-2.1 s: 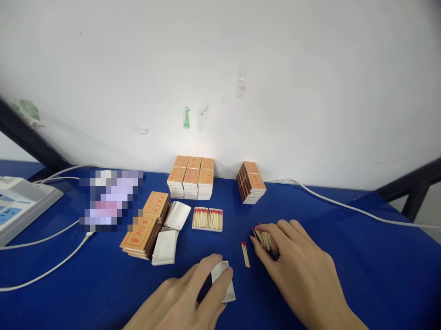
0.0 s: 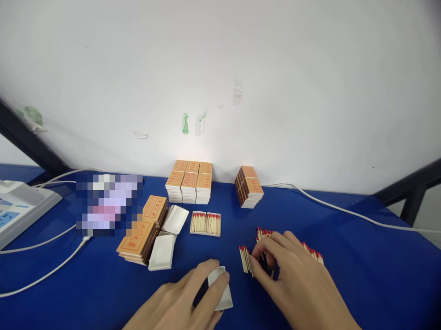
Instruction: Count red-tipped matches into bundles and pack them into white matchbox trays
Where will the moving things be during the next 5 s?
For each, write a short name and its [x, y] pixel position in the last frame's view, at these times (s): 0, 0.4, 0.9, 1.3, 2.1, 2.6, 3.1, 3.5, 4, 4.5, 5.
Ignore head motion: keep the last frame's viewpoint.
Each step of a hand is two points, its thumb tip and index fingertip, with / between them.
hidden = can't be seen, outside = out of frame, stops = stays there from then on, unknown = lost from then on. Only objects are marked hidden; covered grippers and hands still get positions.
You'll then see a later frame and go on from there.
red-tipped match: hidden hidden hidden hidden [263, 271] [253, 252] hidden hidden hidden hidden hidden
red-tipped match: hidden hidden hidden hidden hidden hidden [255, 241] [256, 243] [252, 250] [251, 261] [251, 261]
right hand: [251, 249]/[261, 266] [256, 247]/[262, 262] [267, 254]/[274, 271] [259, 247]/[263, 263] [272, 272]/[272, 280] [258, 250]/[261, 263] [259, 254]/[259, 266] [269, 246]/[264, 251] [265, 255]/[265, 265] [269, 248]/[264, 254] [272, 250]/[267, 256]

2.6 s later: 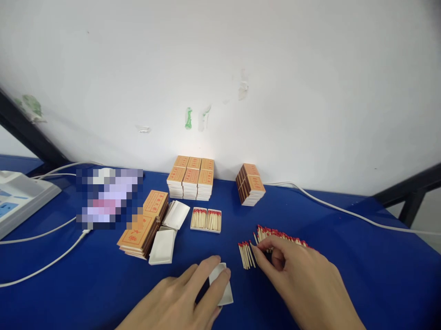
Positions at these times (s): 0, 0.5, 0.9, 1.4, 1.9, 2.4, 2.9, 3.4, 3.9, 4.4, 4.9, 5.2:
red-tipped match: hidden [256, 238] [256, 240] [252, 247] [251, 257] [251, 257] [251, 257] hidden hidden hidden hidden hidden
red-tipped match: hidden hidden hidden hidden hidden hidden [258, 249] [252, 259] [252, 258] [252, 258] [252, 258] hidden
red-tipped match: hidden hidden hidden hidden hidden hidden hidden hidden [257, 238] [253, 242] [254, 246] [253, 247]
right hand: [258, 247]/[261, 260] [259, 251]/[259, 262] [270, 244]/[265, 248] [265, 252]/[265, 262] [269, 246]/[264, 251] [273, 247]/[267, 253] [272, 255]/[268, 264] [260, 255]/[259, 265] [272, 243]/[263, 242] [266, 247]/[263, 257] [260, 255]/[263, 269] [253, 256]/[258, 270]

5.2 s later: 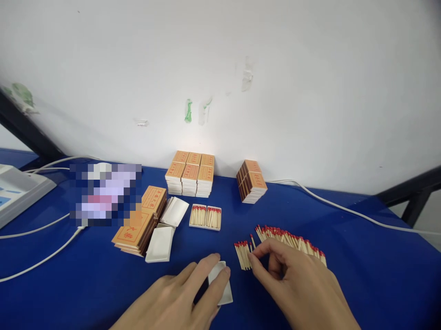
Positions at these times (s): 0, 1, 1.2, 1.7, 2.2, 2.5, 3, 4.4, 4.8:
red-tipped match: [253, 244] [253, 244] [253, 244] [253, 246] [253, 255] hidden hidden hidden hidden
red-tipped match: hidden hidden hidden hidden hidden [259, 236] [259, 235] [254, 245] [248, 251]
right hand: [252, 254]/[258, 269] [265, 246]/[265, 255] [259, 246]/[263, 255] [264, 252]/[263, 260] [266, 246]/[262, 247] [269, 243]/[263, 239] [270, 238]/[263, 236] [262, 248]/[263, 257] [248, 251]/[254, 261]

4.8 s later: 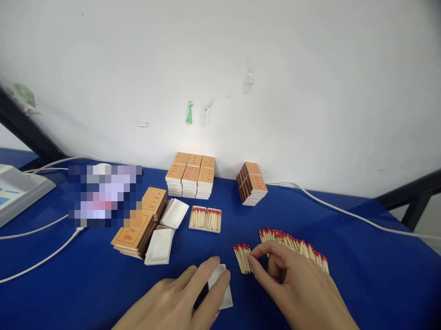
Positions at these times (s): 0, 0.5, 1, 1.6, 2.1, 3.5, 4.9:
right hand: [249, 254]/[254, 265] [249, 250]/[256, 264] [245, 240]/[253, 252] [244, 253]/[257, 269] [251, 249]/[262, 269] [264, 249]/[266, 256] [269, 247]/[265, 251]

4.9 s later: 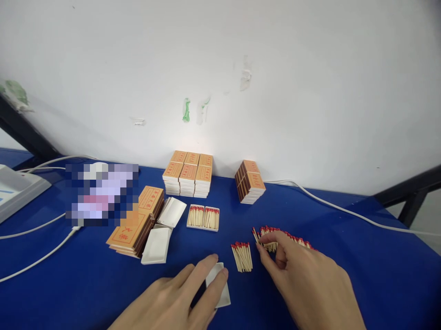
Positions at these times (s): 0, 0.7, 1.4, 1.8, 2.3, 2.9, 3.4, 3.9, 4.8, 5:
red-tipped match: [256, 237] [252, 242] [252, 247] [252, 245] [254, 249] [252, 257] hidden hidden hidden hidden
red-tipped match: hidden hidden hidden hidden hidden [263, 236] [262, 237] [257, 240] [250, 253] hidden
right hand: [266, 245]/[262, 249] [262, 252]/[262, 260] [260, 258]/[262, 271] [258, 250]/[261, 264] [264, 254]/[266, 265] [273, 242]/[269, 244] [272, 244]/[265, 238] [267, 248]/[265, 255] [250, 254]/[257, 269] [250, 256]/[258, 272]

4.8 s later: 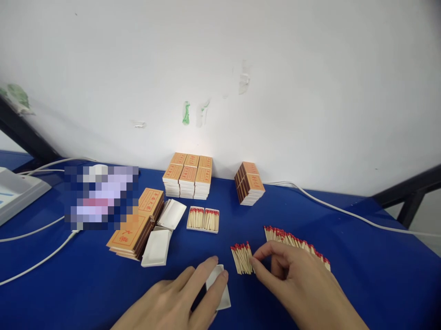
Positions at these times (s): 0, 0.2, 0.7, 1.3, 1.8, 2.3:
right hand: [250, 256]/[258, 271] [250, 258]/[258, 274] [251, 258]/[260, 276] [254, 255]/[262, 272] [259, 250]/[257, 252] [272, 242]/[274, 243]

